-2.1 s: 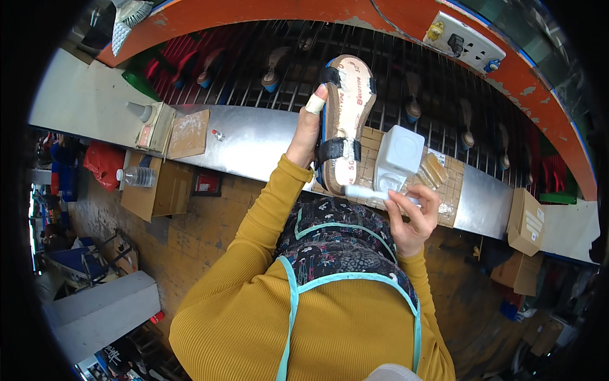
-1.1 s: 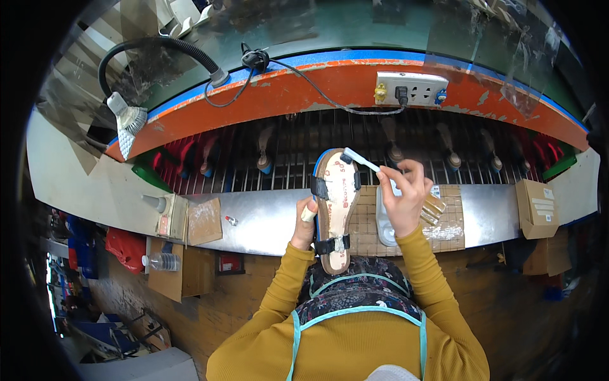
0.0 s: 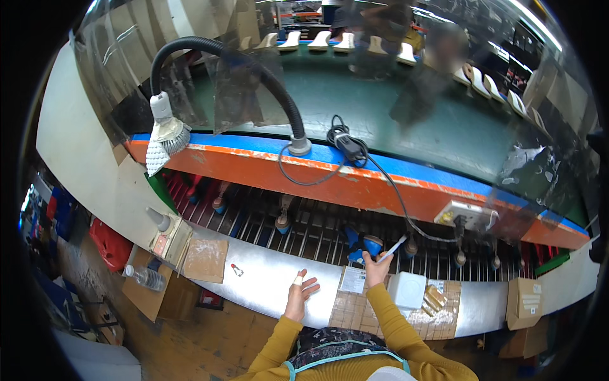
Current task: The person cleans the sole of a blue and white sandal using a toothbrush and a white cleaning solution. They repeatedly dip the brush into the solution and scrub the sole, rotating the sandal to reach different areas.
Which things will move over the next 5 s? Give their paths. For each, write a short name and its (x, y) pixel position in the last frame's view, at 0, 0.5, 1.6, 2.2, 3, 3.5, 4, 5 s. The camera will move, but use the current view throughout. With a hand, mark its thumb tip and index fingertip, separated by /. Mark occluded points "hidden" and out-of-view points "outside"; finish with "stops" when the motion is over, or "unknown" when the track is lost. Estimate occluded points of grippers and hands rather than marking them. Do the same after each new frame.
white toothbrush: (391, 251) (366, 232) hidden (406, 328) (403, 320) (402, 325) (430, 322) (419, 288)
cork sandal on blue last: (364, 246) (342, 230) stops
cork sandal on blue last: (410, 240) (410, 240) (403, 251) (333, 315) (329, 336) (334, 342) (383, 328) (377, 328)
left hand: (298, 273)/(306, 271) (285, 283)/(289, 278) (318, 276)/(325, 271) (326, 328)/(338, 298) (358, 353)/(280, 311) (354, 331)/(330, 325) (393, 320)/(372, 306) (380, 315)/(381, 315)
right hand: (364, 252)/(380, 254) (348, 248)/(363, 241) (412, 240)/(417, 239) (410, 333)/(409, 333) (408, 323)/(409, 323) (408, 328)/(408, 329) (431, 329)/(440, 323) (418, 294)/(427, 286)

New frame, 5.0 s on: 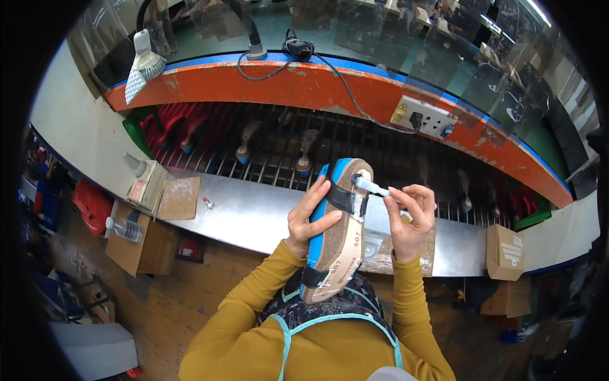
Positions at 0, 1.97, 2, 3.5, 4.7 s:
white toothbrush: (383, 192) (377, 228) (377, 228) (378, 215) (368, 237)
cork sandal on blue last: (338, 229) (339, 228) (338, 228) (339, 218) (333, 208)
left hand: (343, 223)/(341, 214) (348, 222)/(337, 204) (348, 221)/(339, 206) (345, 211)/(342, 200) (337, 197)/(331, 179)
right hand: (382, 200)/(391, 190) (385, 238)/(389, 229) (385, 236)/(389, 228) (381, 224)/(388, 214) (366, 244)/(377, 233)

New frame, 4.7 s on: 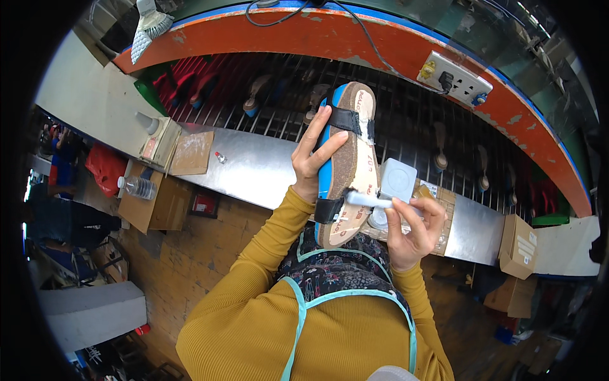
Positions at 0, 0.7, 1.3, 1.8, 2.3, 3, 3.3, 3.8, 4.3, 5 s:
white toothbrush: (383, 203) (365, 197) (358, 186) (363, 193) (366, 200) (367, 197) (375, 202) (356, 215) (368, 207) (362, 217)
cork sandal on blue last: (346, 167) (329, 167) (319, 163) (323, 157) (317, 154) (322, 154) (327, 155) (332, 155) (327, 163) (323, 176)
left hand: (352, 155)/(347, 134) (334, 155)/(321, 132) (321, 149)/(311, 130) (323, 144)/(314, 123) (323, 144)/(306, 120) (326, 146)/(308, 120) (335, 150)/(316, 120) (346, 156)/(331, 131) (346, 164)/(329, 130) (342, 173)/(332, 137)
right hand: (379, 210)/(392, 200) (373, 205)/(374, 197) (362, 194)/(368, 185) (364, 199)/(370, 189) (374, 206)/(375, 199) (366, 210)/(376, 197) (368, 215)/(381, 203) (361, 220)/(370, 207) (365, 221)/(376, 209) (362, 223)/(371, 212)

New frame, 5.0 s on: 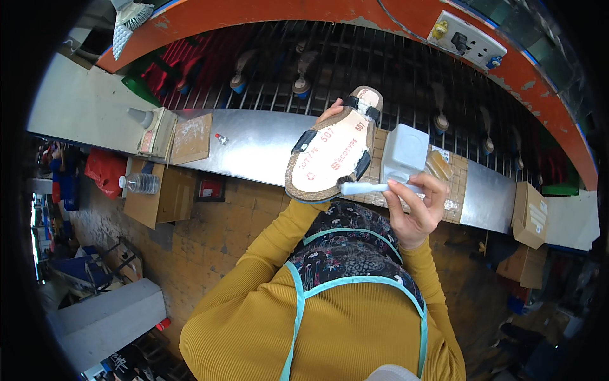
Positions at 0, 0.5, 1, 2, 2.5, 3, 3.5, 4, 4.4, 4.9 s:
white toothbrush: (379, 189) (381, 195) (370, 178) (397, 193) (408, 167) (388, 151) (377, 131) (376, 124) (364, 130) (367, 128)
cork sandal on blue last: (333, 148) (334, 149) (344, 143) (272, 159) (343, 150) (357, 161) (342, 151) (335, 150) (333, 149) (332, 143)
left hand: (353, 143)/(339, 105) (363, 151)/(341, 108) (363, 143)/(341, 106) (235, 143)/(288, 118) (310, 125)/(346, 125) (346, 152)/(355, 148) (331, 147)/(338, 141) (310, 126)/(338, 133) (311, 118)/(336, 132) (312, 116)/(333, 129)
right hand: (379, 195)/(389, 183) (380, 197)/(390, 186) (368, 193)/(380, 179) (405, 198)/(406, 197) (411, 175)/(417, 167) (393, 163)/(400, 152) (381, 142)/(389, 131) (380, 136)/(384, 126) (372, 140)/(376, 131) (371, 137)/(377, 126)

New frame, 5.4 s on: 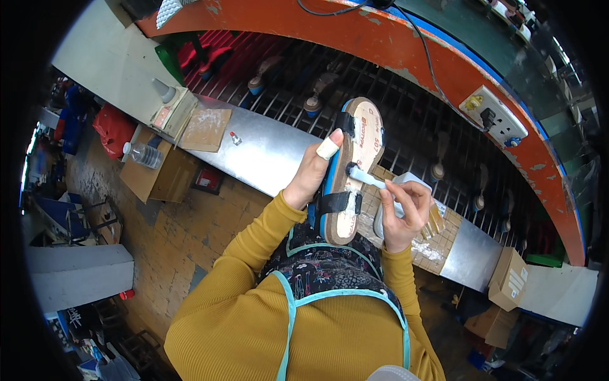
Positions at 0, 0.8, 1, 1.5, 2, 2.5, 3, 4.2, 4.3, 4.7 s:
white toothbrush: (379, 184) (375, 203) (375, 208) (378, 211) (370, 209) (368, 206) (355, 219) (356, 206) (355, 211) (367, 206)
cork sandal on blue last: (349, 170) (348, 165) (348, 165) (350, 168) (330, 153) (319, 146) (311, 145) (328, 152) (330, 153) (346, 158)
left hand: (335, 129)/(358, 146) (334, 120)/(355, 132) (335, 119)/(356, 133) (338, 124)/(358, 136) (303, 115)/(335, 122) (295, 124)/(318, 129) (278, 109)/(311, 108) (303, 108)/(337, 113) (307, 109)/(340, 115) (325, 115)/(359, 127)
right hand: (382, 191)/(389, 182) (378, 208)/(385, 200) (378, 213)/(384, 205) (380, 215)/(387, 206) (374, 214)/(380, 206) (369, 215)/(378, 206) (359, 222)/(367, 212) (357, 215)/(363, 205) (357, 216)/(362, 207) (367, 211)/(374, 200)

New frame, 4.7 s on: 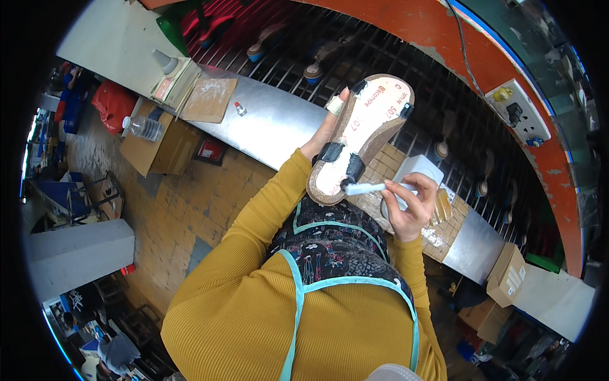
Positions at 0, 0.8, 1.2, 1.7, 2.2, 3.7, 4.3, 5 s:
white toothbrush: (379, 188) (405, 139) (363, 204) (408, 168) (429, 150) (450, 162) (402, 219) (399, 216)
cork sandal on blue last: (360, 136) (364, 146) (333, 133) (350, 133) (384, 117) (380, 93) stops
cork sandal on blue last: (444, 138) (444, 138) (444, 138) (444, 138) (444, 138) (384, 171) (323, 141) (307, 160)
left hand: (339, 88)/(374, 104) (342, 100)/(371, 110) (300, 90)/(347, 107) (305, 102)/(329, 100) (319, 126)/(325, 126) (365, 164)/(385, 168) (335, 195)/(295, 79) (350, 187)/(319, 155)
right hand: (377, 192)/(386, 183) (405, 157)/(415, 148) (366, 205)/(376, 195) (366, 182)/(387, 176) (405, 133)/(416, 144) (433, 180)/(439, 174) (406, 228)/(407, 228) (405, 223)/(406, 225)

